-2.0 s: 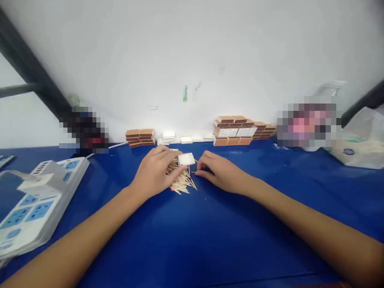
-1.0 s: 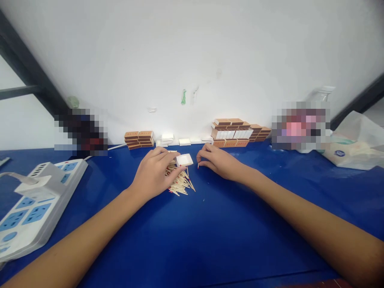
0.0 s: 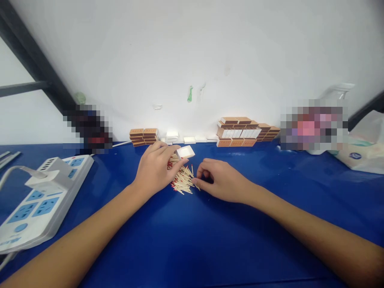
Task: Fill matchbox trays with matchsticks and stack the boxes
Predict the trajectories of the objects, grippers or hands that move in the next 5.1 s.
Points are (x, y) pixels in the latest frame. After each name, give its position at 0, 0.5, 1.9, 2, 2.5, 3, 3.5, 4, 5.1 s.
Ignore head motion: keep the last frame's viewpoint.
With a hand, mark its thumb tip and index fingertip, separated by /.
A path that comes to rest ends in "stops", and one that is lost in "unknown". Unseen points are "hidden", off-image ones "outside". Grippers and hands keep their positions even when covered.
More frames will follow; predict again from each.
small bunch of red-tipped matchsticks: hidden hidden (193, 169) (194, 169) (199, 170) (201, 172) stops
left hand: (186, 160)/(181, 148) (188, 165)/(186, 152) (183, 161)/(181, 148) (184, 160)/(180, 148) (186, 163)/(184, 151) (186, 164)/(184, 151) (186, 164)/(184, 151) (187, 163)/(185, 151) (188, 165)/(188, 152)
right hand: (194, 181)/(201, 181) (207, 174)/(210, 178) (196, 169)/(197, 170) (198, 168)/(200, 170) (204, 169)/(206, 172) (211, 163)/(209, 165) (212, 164)/(214, 167) (202, 169)/(203, 166) (201, 174)/(206, 178)

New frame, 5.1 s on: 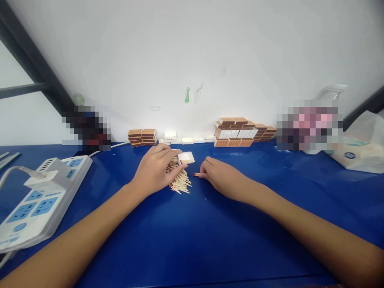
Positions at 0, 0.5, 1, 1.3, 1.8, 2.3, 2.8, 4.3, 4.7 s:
white matchbox tray: (186, 158) (195, 170) (190, 162) (181, 151) (179, 150) (180, 151) (183, 155) (192, 162) (194, 166)
small bunch of red-tipped matchsticks: (199, 174) (196, 168) (190, 164) hidden hidden hidden hidden hidden hidden
left hand: (185, 165)/(185, 153) (196, 178)/(194, 164) (191, 170)/(188, 156) (180, 157)/(176, 146) (179, 156)/(175, 145) (180, 157)/(175, 147) (183, 161)/(179, 150) (192, 170)/(189, 158) (194, 174)/(191, 162)
right hand: (198, 175)/(203, 178) (200, 164)/(202, 168) (202, 164)/(199, 165) (183, 177)/(189, 178) (175, 193)/(183, 185) (191, 187)/(197, 185) (197, 178)/(202, 182) (203, 160)/(204, 163) (200, 165)/(201, 166)

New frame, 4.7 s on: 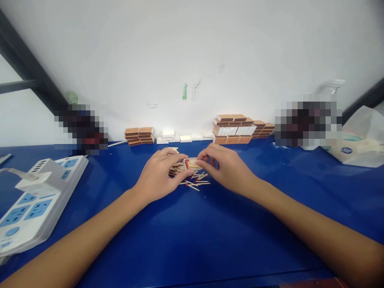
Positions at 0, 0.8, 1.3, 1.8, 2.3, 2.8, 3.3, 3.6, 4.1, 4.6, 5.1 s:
white matchbox tray: (193, 164) (189, 158) (186, 156) (195, 169) (193, 165) (195, 167) (191, 163) (185, 154) (188, 160) (196, 169) (197, 173)
left hand: (193, 172)/(190, 159) (188, 166)/(185, 153) (185, 163)/(181, 151) (194, 175)/(191, 162) (193, 172)/(190, 160) (194, 174)/(191, 161) (192, 170)/(189, 158) (184, 160)/(179, 151) (187, 166)/(184, 154) (195, 176)/(193, 163) (196, 181)/(195, 168)
right hand: (199, 162)/(200, 163) (201, 162)/(201, 162) (201, 178)/(204, 181) (200, 164)/(203, 164) (200, 165)/(201, 163) (201, 164)/(203, 166) (201, 165)/(198, 166) (193, 189)/(198, 184) (201, 171)/(205, 174) (200, 166)/(201, 168) (198, 170)/(198, 171)

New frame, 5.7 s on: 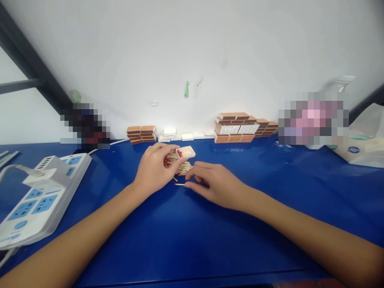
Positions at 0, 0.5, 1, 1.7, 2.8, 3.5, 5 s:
white matchbox tray: (186, 153) (194, 164) (188, 152) (186, 153) (195, 163) (195, 163) (188, 157)
left hand: (185, 157)/(181, 148) (191, 170)/(190, 157) (187, 159)/(184, 149) (185, 158)/(181, 149) (193, 170)/(190, 157) (193, 170)/(190, 157) (188, 163)/(183, 152)
right hand: (188, 183)/(190, 182) (201, 159)/(203, 162) (198, 166)/(188, 161) (197, 175)/(200, 177) (199, 165)/(201, 165) (202, 160)/(202, 163) (200, 170)/(203, 173)

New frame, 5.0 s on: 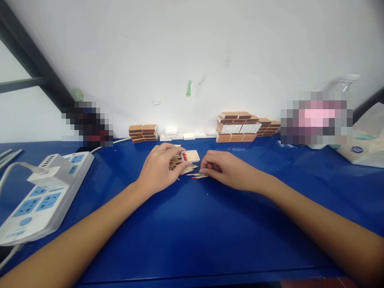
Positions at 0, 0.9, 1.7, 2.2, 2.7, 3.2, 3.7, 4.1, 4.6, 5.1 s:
orange-brown matchbox sleeve: (265, 120) hidden (222, 125) (205, 144) (193, 165) (195, 164) (155, 121) (147, 123) stops
left hand: (189, 163)/(185, 151) (189, 161)/(186, 149) (187, 158)/(184, 147) (189, 158)/(185, 147) (199, 184)/(194, 149) (200, 181)/(192, 157) (156, 130)/(152, 120) (147, 128)/(142, 122) (162, 143)/(159, 142) (165, 150)/(165, 147)

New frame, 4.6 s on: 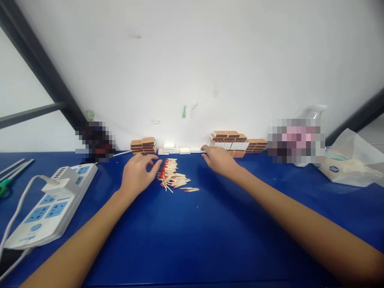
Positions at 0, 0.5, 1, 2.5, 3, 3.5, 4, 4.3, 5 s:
white matchbox tray: (169, 145) (169, 146) (179, 166) (181, 178) (185, 185) (186, 185) (185, 186) (184, 186) (186, 183)
small bunch of red-tipped matchsticks: (191, 190) (191, 190) (191, 190) (195, 175) (190, 186) hidden hidden hidden hidden
left hand: (161, 159)/(159, 158) (164, 164)/(164, 162) (177, 175)/(173, 160) (183, 185)/(181, 175) (188, 193)/(187, 180) (188, 194)/(188, 180) (188, 193)/(188, 178) (188, 193)/(188, 178) (186, 191)/(185, 176)
right hand: (205, 155)/(205, 152) (178, 151)/(177, 145) (186, 169)/(187, 171) (199, 175)/(202, 178) (192, 186)/(194, 186) (192, 185)/(193, 188) (192, 186)/(196, 191) (192, 186)/(195, 191) (194, 176)/(193, 178)

